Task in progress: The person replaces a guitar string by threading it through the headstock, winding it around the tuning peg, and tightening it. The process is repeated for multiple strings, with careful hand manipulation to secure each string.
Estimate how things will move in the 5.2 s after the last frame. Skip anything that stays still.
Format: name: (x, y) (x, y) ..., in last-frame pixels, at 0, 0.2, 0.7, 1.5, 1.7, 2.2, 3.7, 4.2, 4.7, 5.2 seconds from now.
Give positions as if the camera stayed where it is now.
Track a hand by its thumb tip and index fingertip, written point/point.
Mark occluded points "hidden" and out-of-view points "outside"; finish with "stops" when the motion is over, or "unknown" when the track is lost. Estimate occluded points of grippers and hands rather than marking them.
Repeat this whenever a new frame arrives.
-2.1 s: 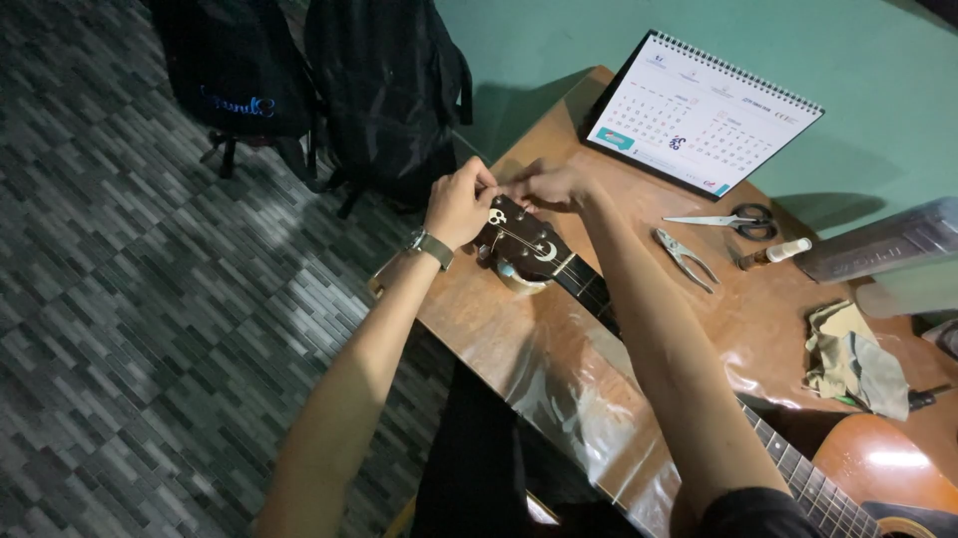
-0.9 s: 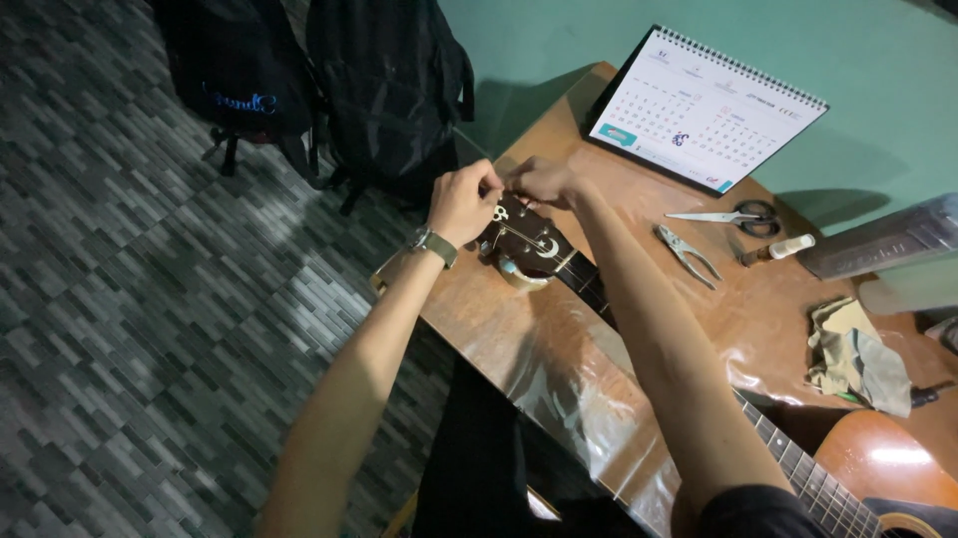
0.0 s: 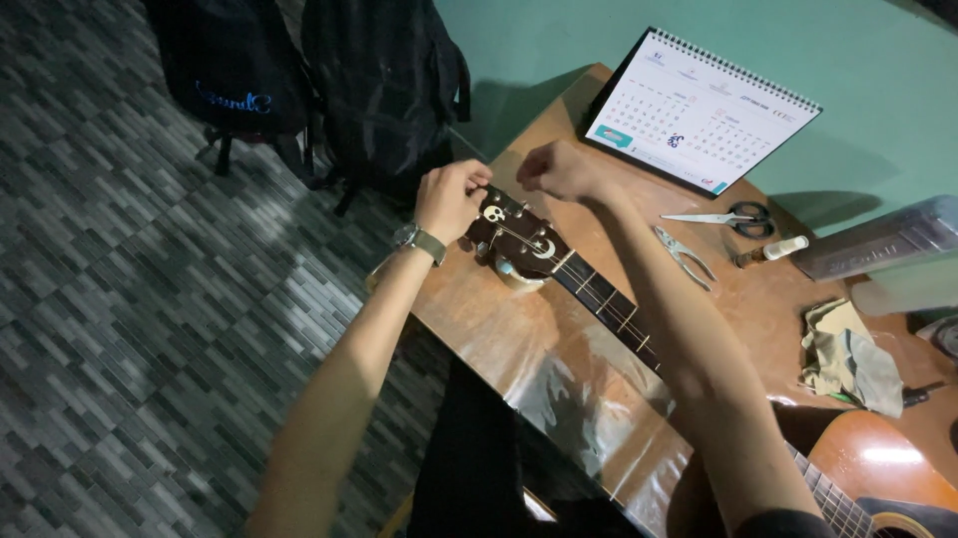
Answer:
thin metal guitar string: (497, 188) (501, 202) (498, 191) (501, 187) (501, 187) (508, 186) (522, 205) (532, 196) (530, 200) (525, 204)
left hand: (484, 194)/(491, 177) (487, 205)/(492, 190) (491, 202)/(498, 187) (492, 187)/(493, 185) (493, 190)/(494, 184) (501, 185)/(494, 180) (514, 194)/(506, 180) (524, 199)/(501, 195) (529, 197)/(515, 197) (504, 212)/(507, 206)
right hand: (519, 187)/(516, 179) (503, 219)/(506, 207) (495, 205)/(498, 206) (508, 191)/(504, 186) (506, 184)/(503, 182) (518, 186)/(513, 184) (532, 208)/(533, 216) (538, 202)/(540, 208) (534, 208)/(538, 215) (534, 200)/(534, 209)

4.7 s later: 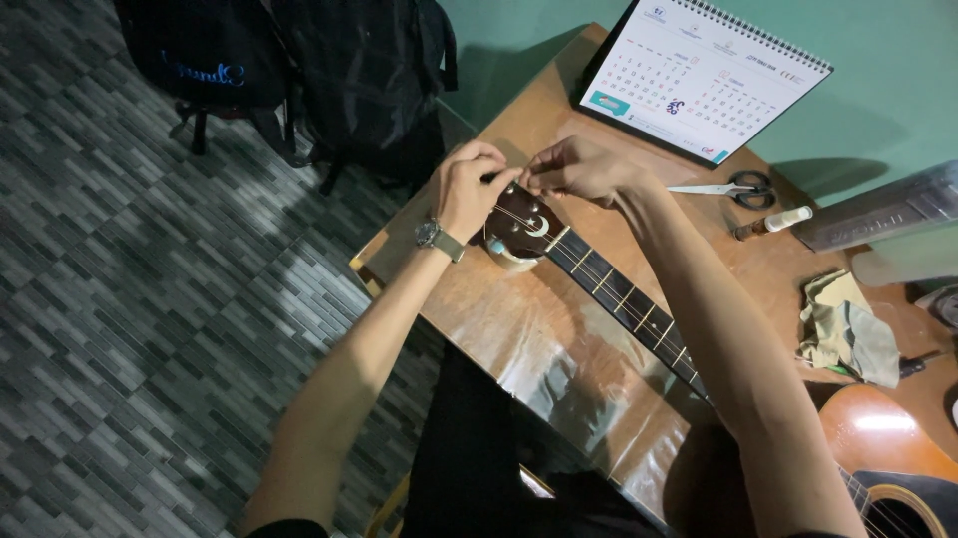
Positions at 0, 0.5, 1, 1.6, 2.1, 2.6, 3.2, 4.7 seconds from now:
thin metal guitar string: (522, 176) (517, 181) (506, 170) (499, 164) (502, 156) (493, 163) (491, 165) (485, 164)
left hand: (522, 173)/(507, 173) (495, 190)/(498, 184) (482, 156)/(481, 153) (487, 144)/(485, 144) (498, 142)/(494, 137) (481, 168)/(478, 163) (478, 163)/(476, 162) (472, 175)/(472, 167)
right hand: (527, 185)/(531, 193) (526, 177)/(527, 187) (519, 172)/(526, 179) (507, 174)/(511, 171) (503, 167)/(504, 169) (501, 159)/(502, 160) (500, 161)/(500, 163) (491, 161)/(491, 161)

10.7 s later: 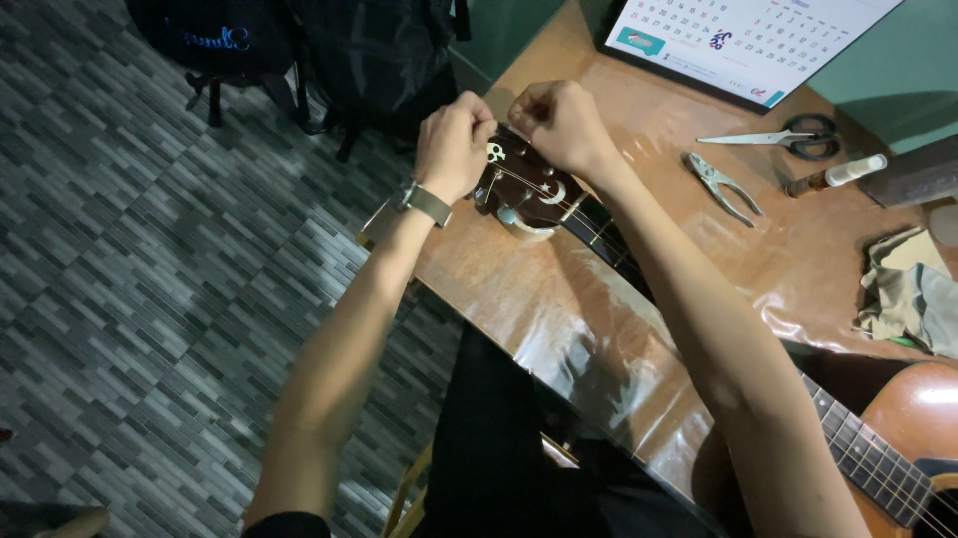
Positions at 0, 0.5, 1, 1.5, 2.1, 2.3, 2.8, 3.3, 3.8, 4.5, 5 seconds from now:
thin metal guitar string: (504, 127) (508, 124) (519, 124) (525, 133) (513, 119) (517, 110) (515, 105) (500, 111) (495, 107) (509, 116) (517, 118)
left hand: (487, 124)/(485, 127) (489, 117)/(488, 111) (488, 124)/(509, 85) (520, 134)/(524, 106) (500, 133)/(505, 126) (505, 132)/(511, 134) (496, 134)/(499, 137) (481, 94)/(481, 91) (479, 93)/(477, 90) (504, 123)/(506, 116) (496, 118)/(500, 119)
right hand: (525, 116)/(509, 121) (522, 122)/(516, 127) (535, 125)/(520, 126) (543, 137)/(530, 141) (508, 123)/(513, 129) (516, 109)/(520, 129) (517, 90)/(522, 118) (519, 123)/(505, 119) (505, 115)/(506, 121) (505, 107)/(513, 117) (533, 111)/(522, 124)

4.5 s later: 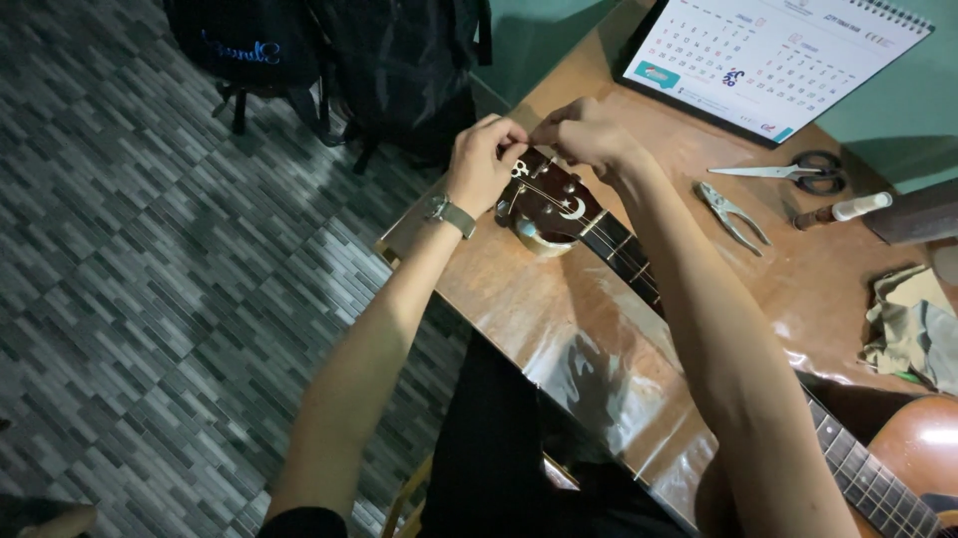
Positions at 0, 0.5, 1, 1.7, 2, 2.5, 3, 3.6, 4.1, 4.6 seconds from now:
thin metal guitar string: (530, 142) (537, 144) (540, 155) (537, 162) (542, 162) (542, 161) (549, 153) (554, 155) (564, 148) (565, 147)
left hand: (524, 148)/(527, 142) (518, 143)/(522, 144) (517, 148)/(527, 140) (524, 152)/(535, 141) (533, 152)/(540, 134) (535, 149)/(549, 136) (541, 142)/(548, 136) (541, 150)/(548, 145) (549, 153)/(547, 156) (554, 153)/(545, 156)
right hand: (527, 133)/(534, 143) (553, 138)/(542, 150) (547, 157)/(551, 162) (546, 171)/(535, 175) (553, 173)/(539, 172) (556, 185)/(532, 172) (565, 172)/(557, 169) (560, 161)/(552, 157) (582, 142)/(572, 142) (581, 142)/(574, 142)

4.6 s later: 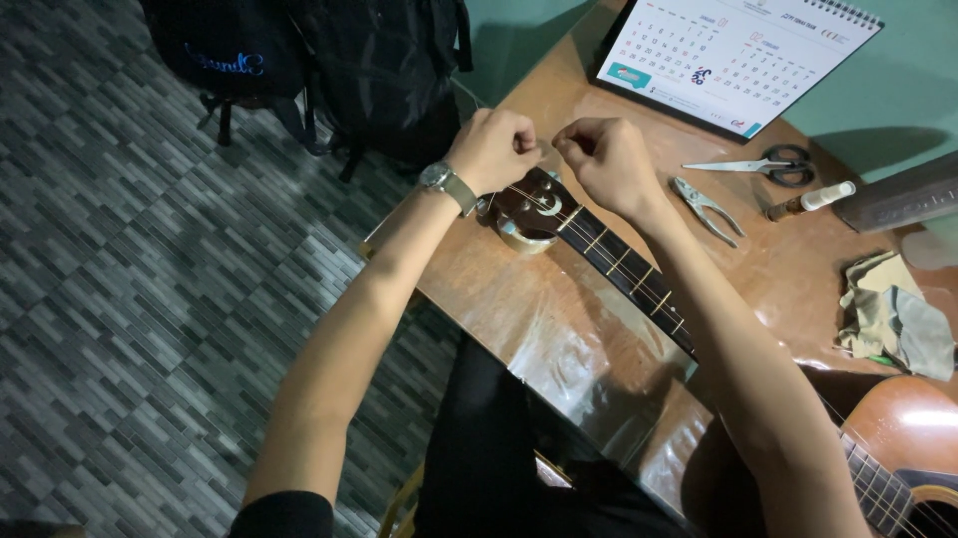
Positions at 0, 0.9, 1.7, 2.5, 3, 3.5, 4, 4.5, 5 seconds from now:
thin metal guitar string: (548, 146) (541, 148) (533, 148) (483, 141) (508, 136) (517, 137) (509, 140) (509, 142) (509, 132)
left hand: (538, 152)/(530, 156) (538, 141)/(518, 125) (523, 149)/(524, 154) (469, 131)/(465, 130) (506, 137)/(499, 134) (518, 137)/(513, 135) (495, 145)/(495, 147) (504, 131)/(497, 134) (496, 131)/(503, 132)
right hand: (563, 141)/(557, 141) (558, 148)/(545, 154) (539, 149)/(536, 147) (504, 147)/(503, 142) (511, 142)/(513, 144) (515, 143)/(513, 148) (520, 141)/(516, 146) (518, 152)/(514, 155) (520, 143)/(513, 152)

